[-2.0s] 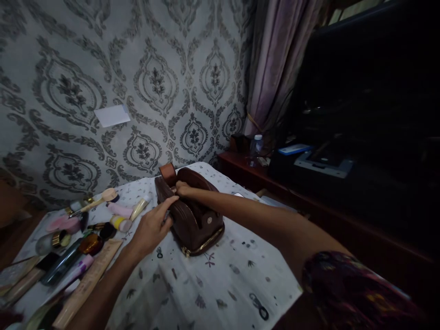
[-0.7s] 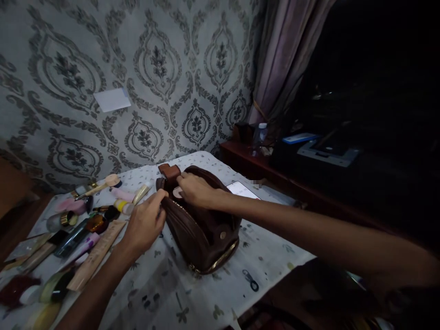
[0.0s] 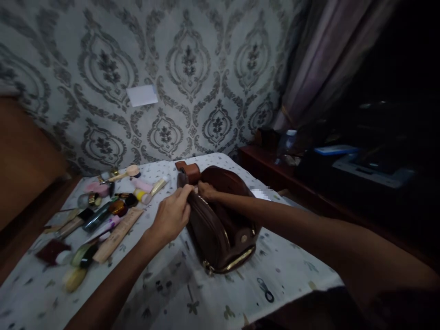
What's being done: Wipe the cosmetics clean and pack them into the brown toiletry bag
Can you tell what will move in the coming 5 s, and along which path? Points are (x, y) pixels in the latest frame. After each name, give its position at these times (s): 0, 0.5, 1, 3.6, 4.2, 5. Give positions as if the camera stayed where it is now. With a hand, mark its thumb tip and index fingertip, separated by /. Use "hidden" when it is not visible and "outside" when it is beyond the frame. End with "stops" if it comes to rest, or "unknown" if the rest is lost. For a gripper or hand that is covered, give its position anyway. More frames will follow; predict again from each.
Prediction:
brown toiletry bag: (221, 220) (225, 217) (227, 206) stops
frosted jar with gold lid: (107, 176) (107, 176) (107, 176) (109, 178) (137, 222) (147, 250)
left hand: (185, 203)/(196, 191) (153, 217)/(159, 211) (140, 244)/(146, 234) (118, 175)/(116, 172) (132, 239)/(134, 213) (137, 268)/(137, 241)
right hand: (193, 190)/(196, 185) (191, 176)/(191, 173) (138, 218)/(134, 217) (141, 214)/(135, 215) (127, 228)/(130, 218) (144, 266)/(141, 239)

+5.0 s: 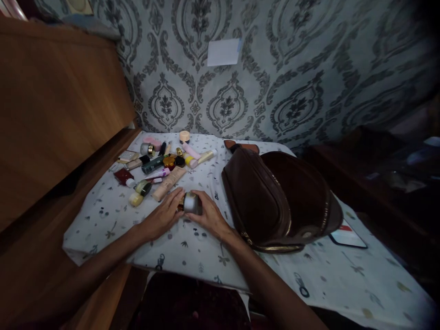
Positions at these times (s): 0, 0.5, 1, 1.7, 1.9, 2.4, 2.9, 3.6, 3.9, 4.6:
frosted jar with gold lid: (190, 204) (189, 203) (189, 203) (189, 202) (189, 199) (191, 196) (191, 197) (197, 192) (192, 192) (191, 194)
white wipe: hidden hidden (184, 196) (177, 190) (178, 189) (176, 192) (176, 194) (185, 192) (184, 189) (182, 187)
left hand: (182, 212)/(186, 193) (180, 225)/(180, 192) (175, 203)/(183, 200) (181, 187)/(179, 194) (181, 188)/(179, 193) (181, 191)/(179, 194) (181, 192)/(183, 193) (176, 200)/(188, 201) (172, 198)/(180, 202) (174, 203)/(178, 199)
right hand: (187, 214)/(188, 193) (186, 216)/(187, 193) (186, 215)/(186, 195) (185, 214)/(187, 194) (185, 212)/(190, 192) (187, 207)/(194, 188) (189, 208)/(192, 188) (191, 203)/(197, 187) (193, 199)/(194, 188) (196, 197)/(196, 189)

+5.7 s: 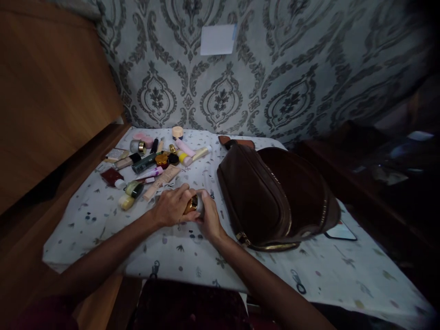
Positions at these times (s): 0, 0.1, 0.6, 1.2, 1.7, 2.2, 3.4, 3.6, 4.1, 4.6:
frosted jar with gold lid: (195, 204) (193, 195) (202, 194) (198, 199) (188, 202) (188, 196) (188, 199) (187, 198) (189, 195) (195, 203)
white wipe: hidden hidden hidden (193, 207) (173, 203) (174, 203) (176, 209) (176, 208) (176, 206) (181, 206)
left hand: (199, 210)/(195, 194) (196, 199)/(194, 192) (172, 190)/(172, 188) (196, 203)/(200, 191) (180, 181)/(181, 192) (178, 184)/(181, 187) (180, 184)/(185, 195) (180, 182)/(185, 197) (180, 185)/(184, 193) (193, 218)/(194, 192)
right hand: (202, 191)/(193, 197) (198, 196)/(196, 193) (214, 184)/(206, 188) (200, 190)/(196, 199) (185, 205)/(187, 193) (195, 192)/(193, 189) (180, 209)/(186, 190) (181, 209)/(186, 189) (188, 201)/(192, 184) (202, 185)/(190, 206)

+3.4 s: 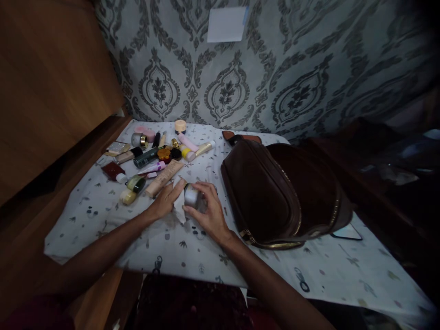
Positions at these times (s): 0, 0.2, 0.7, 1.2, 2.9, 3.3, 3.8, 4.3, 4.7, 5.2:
frosted jar with gold lid: (192, 195) (191, 194) (192, 191) (198, 200) (200, 206) (193, 202) (194, 191) (192, 189) (186, 201) (171, 217)
white wipe: (179, 205) (179, 204) (180, 202) (185, 202) (186, 208) (179, 204) (179, 199) (183, 199) (172, 188) (177, 186)
left hand: (184, 180)/(189, 191) (184, 178)/(188, 193) (184, 181)/(187, 189) (197, 214)/(198, 188) (195, 218)/(198, 188) (192, 187)/(199, 182) (184, 175)/(197, 181) (187, 186)/(190, 180) (183, 179)/(185, 181) (185, 185)/(184, 183)
right hand: (183, 206)/(190, 187) (184, 205)/(189, 185) (192, 198)/(195, 180) (207, 181)/(193, 202) (198, 184)/(191, 205) (182, 211)/(188, 188) (186, 203)/(194, 181) (189, 196)/(186, 190) (190, 204)/(191, 179) (171, 234)/(168, 198)

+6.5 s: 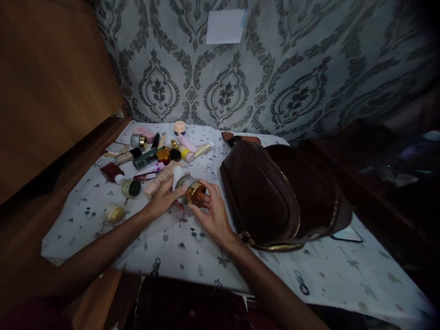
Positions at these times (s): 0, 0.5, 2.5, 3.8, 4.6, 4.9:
frosted jar with gold lid: (192, 191) (204, 185) hidden hidden hidden hidden
white wipe: (178, 176) (195, 193) (190, 200) (194, 201) (167, 173) (91, 179)
left hand: (188, 186)/(190, 175) (190, 201)/(204, 193) (193, 195)/(189, 191) (195, 199)/(192, 195) (167, 171)/(167, 168) (107, 173)/(112, 168)
right hand: (190, 204)/(197, 181) (212, 183)/(206, 188) (262, 185)/(263, 178) (334, 233)/(359, 221) unknown

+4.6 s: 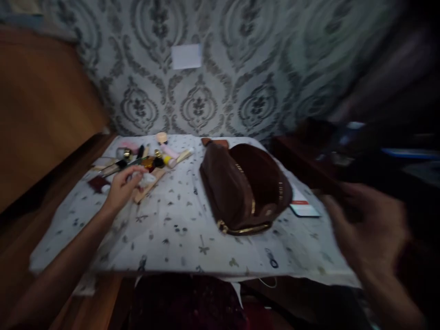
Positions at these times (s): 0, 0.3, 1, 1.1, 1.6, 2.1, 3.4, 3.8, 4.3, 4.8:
frosted jar with gold lid: (124, 153) (124, 153) (124, 153) (124, 153) (124, 153) (124, 153) (108, 157) (117, 174) (172, 196) hidden
white wipe: (146, 178) (76, 189) hidden hidden hidden hidden hidden hidden (152, 202) (176, 195)
yellow makeup sponge: hidden (97, 225) (110, 214) (117, 208) (117, 202) (117, 192) stops
left hand: (144, 175)/(147, 174) (90, 183)/(96, 179) (119, 215)/(122, 207) (127, 210)/(129, 202) (129, 196)/(132, 192) (118, 170)/(122, 167) (103, 149)/(103, 149) (109, 164)/(116, 164) (155, 185)/(161, 186) (172, 203)/(185, 196)

